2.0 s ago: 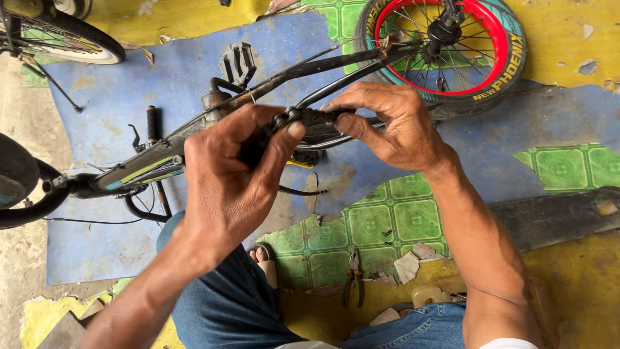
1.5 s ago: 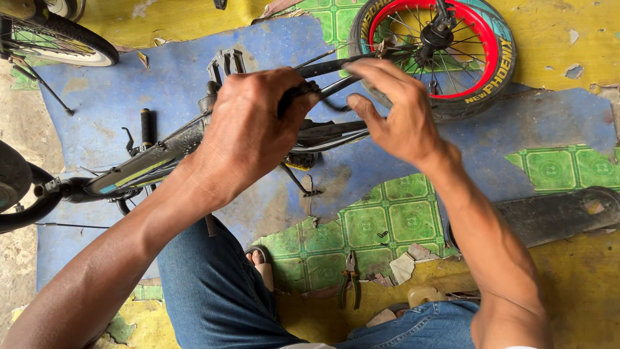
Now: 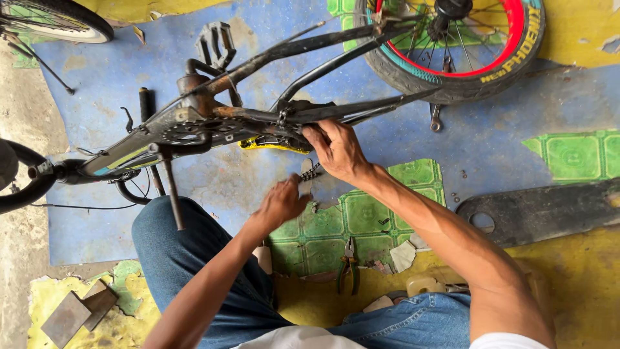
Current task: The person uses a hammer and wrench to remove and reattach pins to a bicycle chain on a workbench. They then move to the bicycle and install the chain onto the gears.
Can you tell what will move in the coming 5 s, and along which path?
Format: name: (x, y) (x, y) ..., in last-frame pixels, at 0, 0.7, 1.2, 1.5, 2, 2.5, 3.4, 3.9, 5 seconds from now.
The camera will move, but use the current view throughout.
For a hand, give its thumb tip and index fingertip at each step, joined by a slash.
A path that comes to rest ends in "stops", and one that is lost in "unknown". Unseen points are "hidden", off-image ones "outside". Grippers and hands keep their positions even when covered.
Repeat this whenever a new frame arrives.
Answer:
black bicycle chain: (308, 171) (305, 144) (299, 153) (288, 157) (299, 149) (311, 149) (313, 160) (313, 170) (314, 166)
left hand: (317, 192)/(301, 166) (323, 163)/(321, 162) (274, 167)/(286, 165) (240, 194)/(252, 186) (277, 176)/(289, 171) (312, 177)/(306, 175) (285, 188)/(290, 192) (294, 209)/(296, 212) (331, 188)/(332, 180)
right hand: (308, 130)/(303, 115) (317, 140)/(316, 126) (321, 143)/(316, 125) (325, 144)/(335, 143) (316, 178)/(321, 157) (321, 184)/(321, 169) (334, 173)/(333, 169) (344, 166)/(348, 169) (323, 175)/(327, 167)

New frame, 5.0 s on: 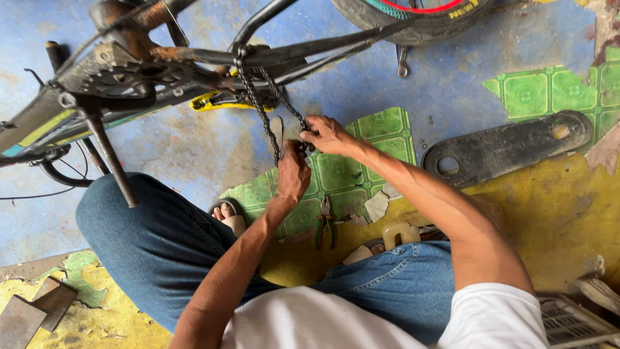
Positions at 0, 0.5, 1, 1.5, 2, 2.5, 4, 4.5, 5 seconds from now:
black bicycle chain: (279, 121) (273, 117) (277, 120) (291, 135) (300, 152) (268, 132) (298, 105) (302, 102) (308, 101)
left hand: (301, 143)/(300, 134) (296, 141)/(294, 138) (310, 134)/(301, 108) (309, 197)/(305, 179) (261, 237)/(259, 231) (278, 141)/(280, 145) (291, 131)/(296, 128) (280, 126)/(281, 126) (285, 130)/(286, 129)
right hand: (290, 130)/(294, 121) (292, 132)/(293, 116) (292, 119)/(293, 109) (327, 138)/(329, 141) (322, 194)/(324, 190) (289, 153)/(285, 145) (296, 143)/(307, 136) (298, 150)/(295, 144) (302, 151)/(299, 150)

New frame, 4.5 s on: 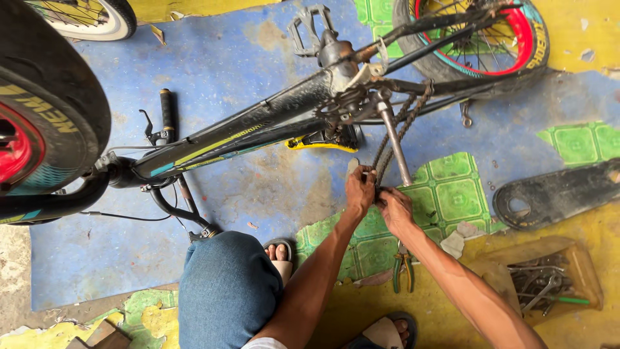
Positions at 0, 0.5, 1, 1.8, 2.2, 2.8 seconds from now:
black bicycle chain: (392, 145) (396, 145) (409, 117) (401, 120) (402, 134) (380, 154)
left hand: (376, 165)/(372, 166) (382, 168)/(379, 168) (393, 141)/(406, 140) (397, 141)/(419, 153) (374, 146)/(392, 153) (364, 155)/(353, 140)
right hand: (380, 190)/(378, 185) (381, 192)/(378, 191) (393, 162)/(390, 162) (419, 142)/(435, 169) (383, 168)/(381, 170) (376, 189)/(376, 183)

